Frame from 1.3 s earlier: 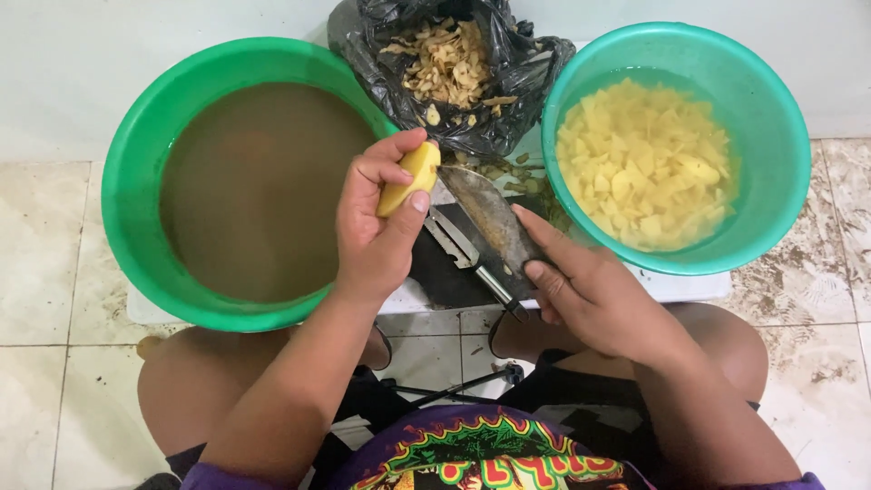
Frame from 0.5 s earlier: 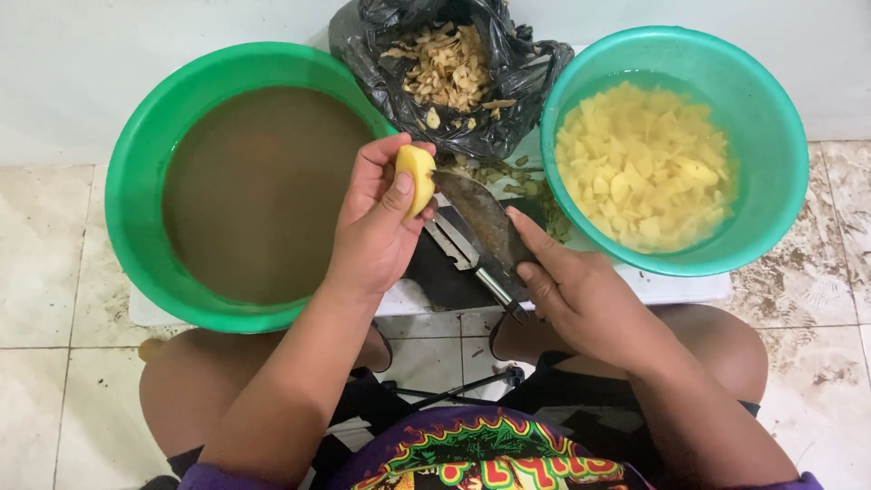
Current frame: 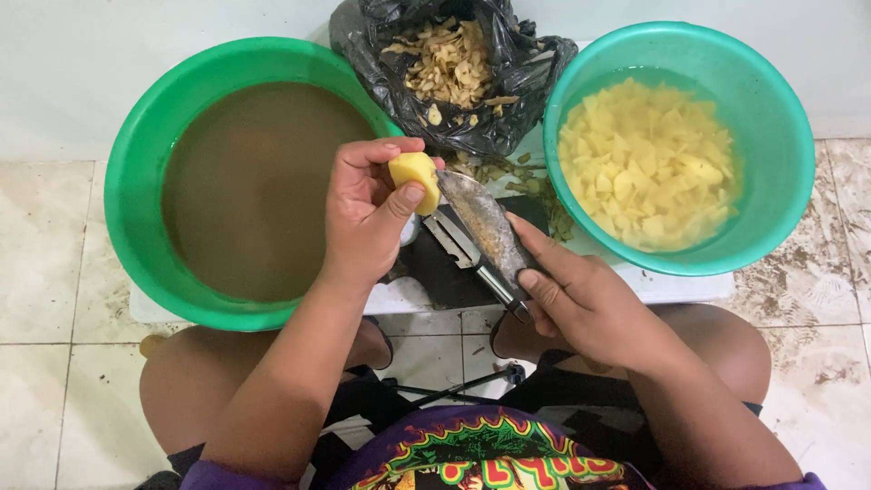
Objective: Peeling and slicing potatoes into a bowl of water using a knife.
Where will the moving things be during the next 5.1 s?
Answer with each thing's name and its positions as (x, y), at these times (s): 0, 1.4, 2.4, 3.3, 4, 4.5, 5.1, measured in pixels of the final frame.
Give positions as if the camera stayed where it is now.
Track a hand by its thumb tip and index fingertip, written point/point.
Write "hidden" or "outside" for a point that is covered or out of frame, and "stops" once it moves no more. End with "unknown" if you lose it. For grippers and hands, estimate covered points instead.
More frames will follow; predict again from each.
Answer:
peeled yellow potato: (416, 181) (423, 183) (436, 178) (440, 184) (436, 178) (422, 163) (422, 168)
large knife with wooden handle: (504, 249) (514, 249) (525, 247) (524, 250) (523, 246) (518, 246) (525, 240)
left hand: (419, 188)/(394, 160) (415, 193)/(414, 204) (419, 190)/(430, 175) (435, 215)/(436, 169) (421, 182)/(401, 178) (409, 178)/(395, 144) (411, 178)/(408, 141)
right hand: (525, 278)/(508, 216) (544, 282)/(522, 220) (555, 279)/(531, 218) (558, 280)/(529, 222) (558, 284)/(527, 223) (545, 276)/(525, 213) (552, 274)/(532, 212)

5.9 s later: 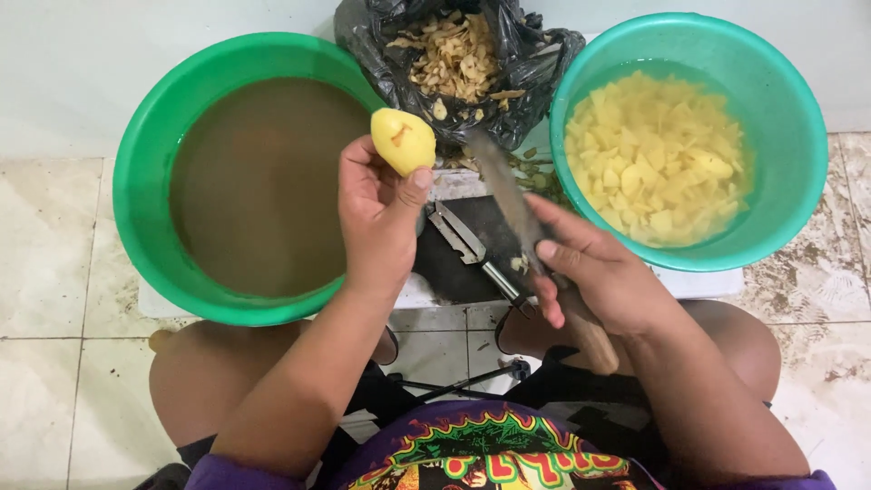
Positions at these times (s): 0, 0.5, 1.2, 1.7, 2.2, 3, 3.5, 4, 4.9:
peeled yellow potato: (403, 142) (430, 172) (442, 190) (456, 203) (503, 238) (505, 248) (502, 249) (500, 248) (474, 201)
large knife with wooden handle: (538, 248) (543, 210) (538, 219) (529, 225) (554, 233) (546, 235) (541, 235) (540, 236) (504, 222)
left hand: (425, 172)/(390, 143) (434, 194)/(429, 139) (446, 216)/(456, 177) (460, 226)/(473, 194) (503, 263)/(516, 230) (495, 268)/(511, 239) (494, 269)/(508, 246) (490, 267)/(511, 238) (493, 242)/(487, 176)
right hand: (543, 248)/(522, 192) (547, 243)/(553, 183) (558, 233)/(546, 195) (544, 239)/(533, 187) (508, 280)/(561, 231) (506, 279)/(555, 233) (506, 279)/(549, 243) (510, 266)/(549, 238) (531, 234)/(524, 208)

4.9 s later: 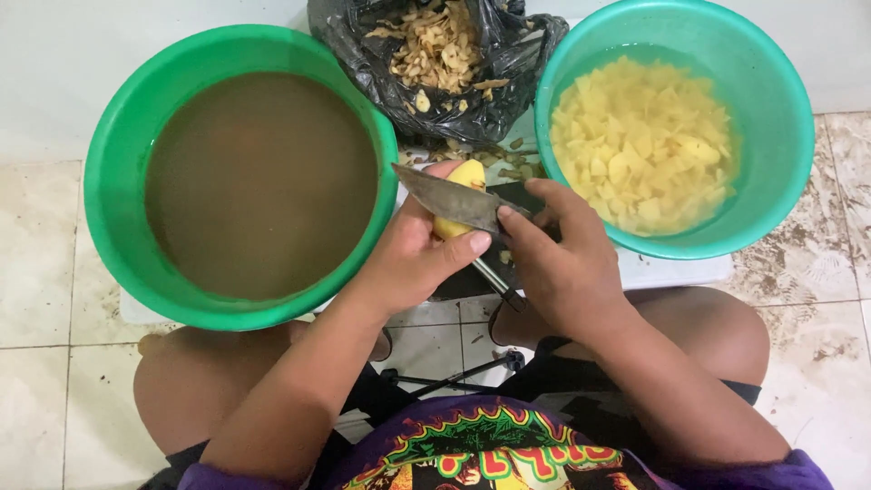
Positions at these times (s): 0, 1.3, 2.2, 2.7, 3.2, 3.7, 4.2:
peeled yellow potato: (460, 195) (459, 191) (458, 190) (460, 197) (452, 197) (455, 231) (453, 217)
large knife with wooden handle: (493, 215) (491, 218) (491, 222) (490, 221) (522, 196) (524, 189) (512, 205)
left hand: (480, 237)/(473, 168) (491, 240)/(474, 165) (492, 241)/(475, 164) (486, 236)/(475, 168) (472, 219)/(464, 171) (471, 248)/(458, 224) (465, 234)/(452, 206)
right hand: (520, 226)/(512, 201) (512, 233)/(502, 213) (513, 233)/(503, 212) (517, 237)/(504, 217) (548, 218)/(540, 188) (536, 202)/(525, 184) (516, 224)/(507, 197)

